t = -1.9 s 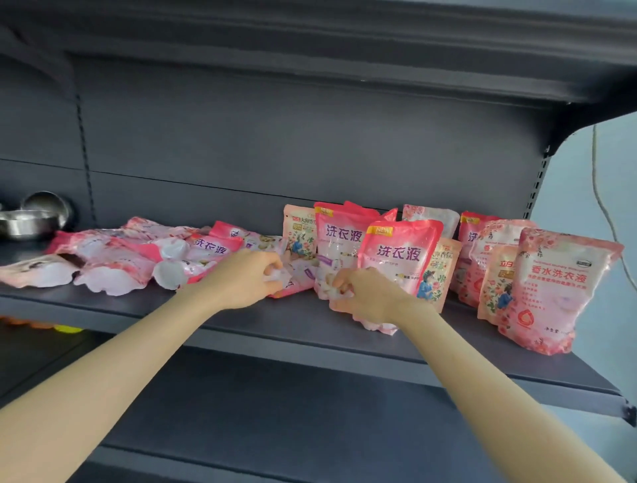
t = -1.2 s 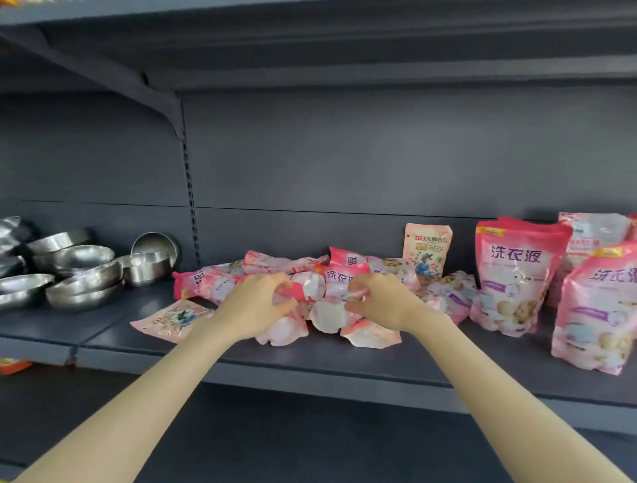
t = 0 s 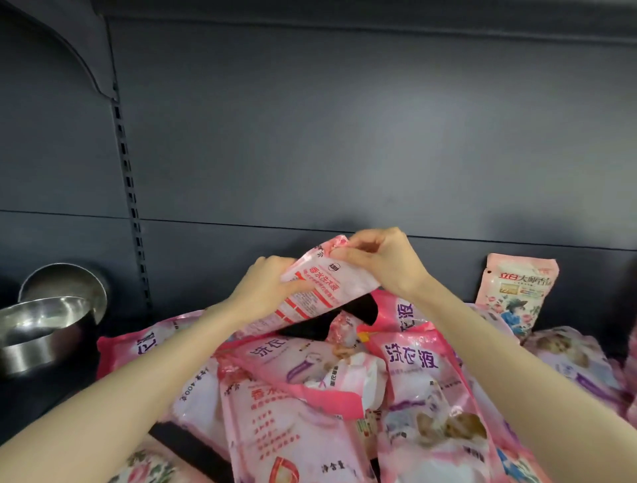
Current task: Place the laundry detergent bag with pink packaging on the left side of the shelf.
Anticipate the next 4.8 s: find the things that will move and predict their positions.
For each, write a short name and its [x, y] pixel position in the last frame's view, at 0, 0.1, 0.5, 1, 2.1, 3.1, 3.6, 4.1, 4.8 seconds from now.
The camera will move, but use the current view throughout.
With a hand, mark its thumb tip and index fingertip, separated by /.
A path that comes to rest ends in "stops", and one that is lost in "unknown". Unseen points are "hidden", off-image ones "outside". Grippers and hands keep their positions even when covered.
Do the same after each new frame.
pale pink floral detergent bag: [311, 288] [299, 272] [320, 231] [300, 264] [307, 279] stops
bright pink baby-print detergent bag: [309, 371] [309, 371] [309, 371] [309, 371] [309, 371] [302, 367] [311, 333] [386, 316] outside
left hand: [316, 281]/[291, 287] [307, 258]/[285, 268] [312, 213]/[313, 207] [291, 249]/[293, 240] [285, 284]/[272, 293] [265, 345]/[264, 318] [276, 279]/[239, 244] [393, 255]/[378, 229] outside
right hand: [330, 252]/[337, 256] [327, 247]/[335, 233] [337, 246]/[335, 230] [318, 268]/[316, 253] [329, 305]/[338, 300] [311, 369]/[309, 331] [307, 329]/[311, 318] [384, 336]/[388, 296] outside

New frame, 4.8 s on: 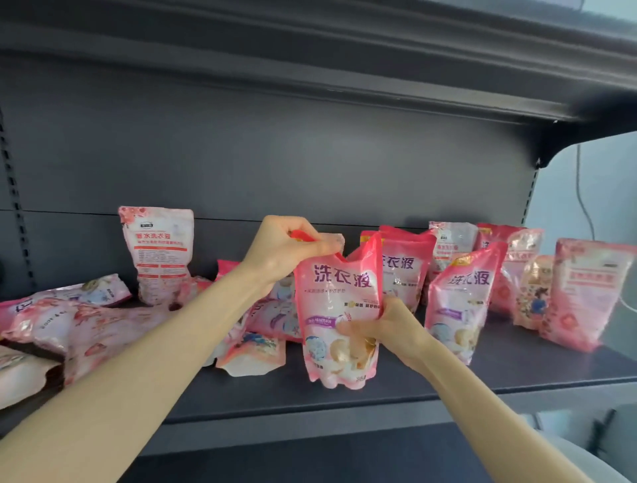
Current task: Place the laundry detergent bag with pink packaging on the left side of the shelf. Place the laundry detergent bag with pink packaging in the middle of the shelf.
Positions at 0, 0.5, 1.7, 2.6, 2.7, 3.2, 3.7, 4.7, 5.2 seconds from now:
bright pink baby-print detergent bag: [338, 311] [375, 310] [543, 313] [514, 298] [519, 299] [527, 298] stops
bright pink baby-print detergent bag: [275, 280] [275, 280] [275, 280] [275, 280] [275, 280] [275, 280] [275, 280] [274, 283] [272, 261]
left hand: [341, 250]/[327, 249] [379, 275]/[366, 253] [563, 317]/[542, 297] [535, 328]/[509, 322] [540, 335]/[514, 325] [503, 323]/[478, 299] [289, 315]/[282, 297] [252, 272]/[225, 252] [254, 237]/[248, 213]
right hand: [340, 330]/[339, 309] [381, 360]/[385, 318] [569, 364]/[565, 329] [550, 345]/[544, 322] [562, 350]/[557, 330] [529, 318]/[506, 292] [332, 303]/[328, 285] [260, 270]/[272, 266] [265, 260]/[271, 253]

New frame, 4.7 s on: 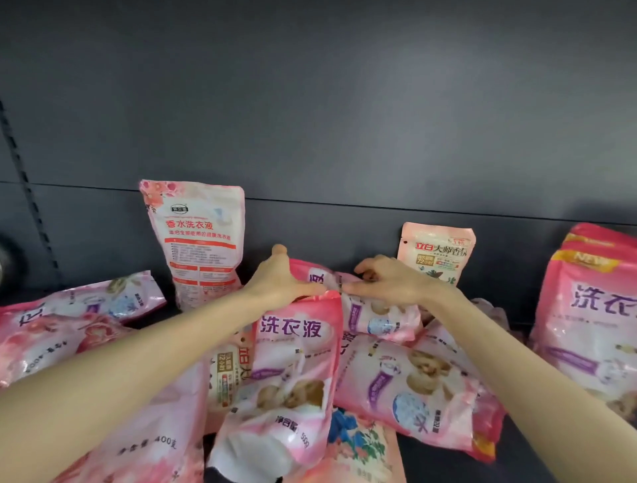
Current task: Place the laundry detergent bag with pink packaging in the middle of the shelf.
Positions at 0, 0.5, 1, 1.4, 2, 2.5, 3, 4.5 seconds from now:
bright pink baby-print detergent bag: [358, 304] [364, 277] [364, 253] [326, 265] [158, 264] [135, 248] [154, 261] [148, 262]
pale pink floral detergent bag: [149, 428] [149, 428] [149, 428] [149, 428] [149, 428] [149, 428] [149, 428] [128, 437]
left hand: [327, 286]/[287, 250] [335, 236]/[327, 196] [338, 230]/[286, 154] [308, 244]/[296, 211] [123, 235]/[112, 207] [105, 228]/[101, 216] [123, 233]/[135, 238] [95, 394]/[125, 335]
right hand: [339, 284]/[353, 272] [352, 273]/[358, 259] [369, 235]/[373, 234] [339, 245]/[339, 227] [165, 340]/[184, 267] [136, 291]/[162, 245] [144, 309]/[182, 270] [88, 421]/[173, 320]

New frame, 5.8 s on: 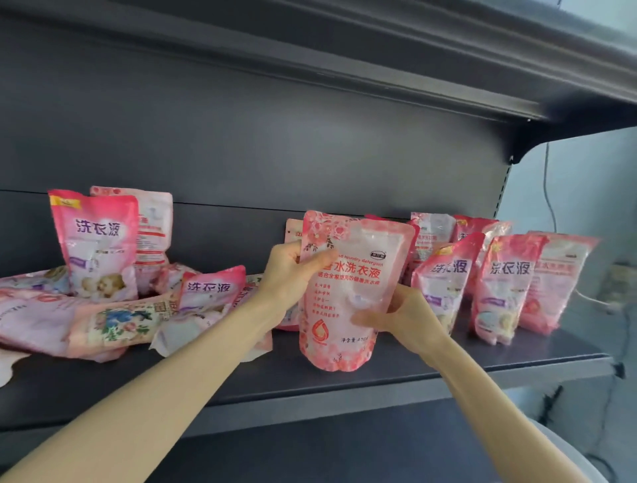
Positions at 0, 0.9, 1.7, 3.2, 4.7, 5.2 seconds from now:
pale pink floral detergent bag: [348, 291] [370, 283] stops
bright pink baby-print detergent bag: [199, 309] [199, 309] [199, 309] [174, 295] [128, 282] outside
left hand: [334, 251]/[334, 256] [353, 291]/[341, 280] [207, 303]/[205, 288] [169, 334]/[161, 274] [126, 306]/[120, 279] outside
right hand: [354, 319]/[354, 289] [380, 308]/[390, 297] [276, 313]/[279, 301] [178, 291]/[219, 240] [129, 273]/[133, 265] [4, 261]/[16, 238]

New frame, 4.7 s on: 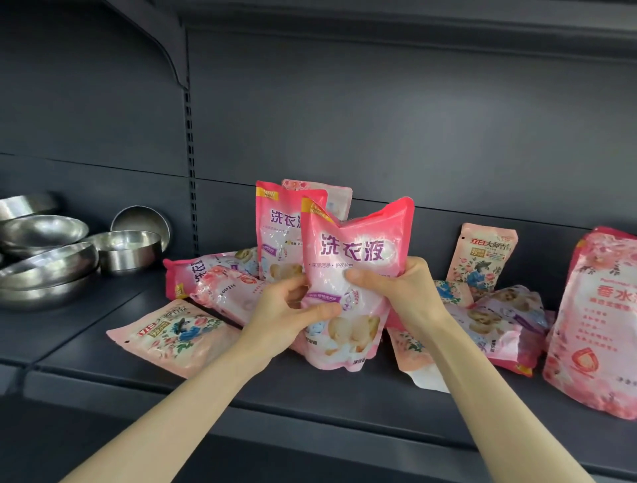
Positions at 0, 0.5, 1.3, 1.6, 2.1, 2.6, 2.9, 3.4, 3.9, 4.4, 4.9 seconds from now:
bright pink baby-print detergent bag: [348, 284] [241, 241] [304, 237] [351, 238] [357, 246] [346, 267] [349, 268] [334, 264] [338, 225] stops
small peach illustrated detergent pouch: [310, 318] [310, 318] [310, 318] [310, 318] [310, 318] [310, 318] [310, 318] [310, 318] [310, 318] [317, 358] [355, 308]
left hand: [341, 308]/[334, 278] [234, 262]/[233, 242] [295, 256]/[294, 232] [342, 255]/[342, 232] [348, 265]/[343, 232] [342, 282]/[333, 251] [340, 287]/[340, 250] [322, 284]/[321, 252] [320, 328]/[305, 313] [323, 356]/[315, 325] [344, 327]/[331, 293]
right hand: [348, 275]/[351, 265] [244, 248]/[249, 227] [304, 248]/[311, 236] [353, 248]/[358, 236] [356, 258]/[361, 247] [351, 274]/[352, 260] [354, 277]/[357, 263] [341, 256]/[341, 254] [350, 290]/[360, 282] [342, 347]/[353, 300] [376, 294]/[385, 273]

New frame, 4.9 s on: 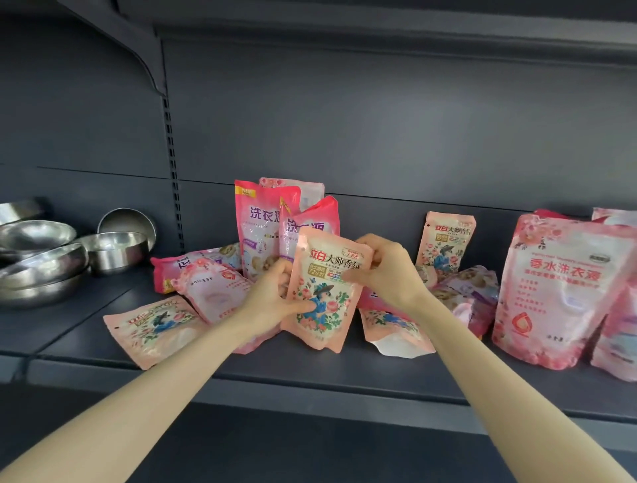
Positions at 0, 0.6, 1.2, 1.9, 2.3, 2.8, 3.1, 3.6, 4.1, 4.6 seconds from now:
small peach illustrated detergent pouch: [324, 289] [324, 283] [324, 283] [328, 277] [312, 271] [311, 271] [310, 265] stops
pale pink floral detergent bag: [221, 299] [221, 299] [221, 299] [221, 299] [221, 299] [221, 299] [221, 299] [224, 308] [212, 305] [178, 260]
left hand: [316, 306]/[304, 277] [317, 310]/[312, 284] [285, 328]/[286, 303] [313, 296]/[318, 278] [298, 290]/[297, 274] [290, 292]/[276, 296] [273, 304]/[269, 289] [234, 305]/[246, 279] [230, 311]/[243, 293] [212, 254]/[207, 245]
right hand: [342, 276]/[348, 257] [334, 292]/[336, 273] [332, 294]/[338, 275] [335, 287]/[341, 269] [318, 281]/[324, 266] [328, 291]/[332, 282] [334, 303]/[341, 298] [248, 323]/[274, 311] [237, 332]/[272, 300] [223, 244]/[222, 229]

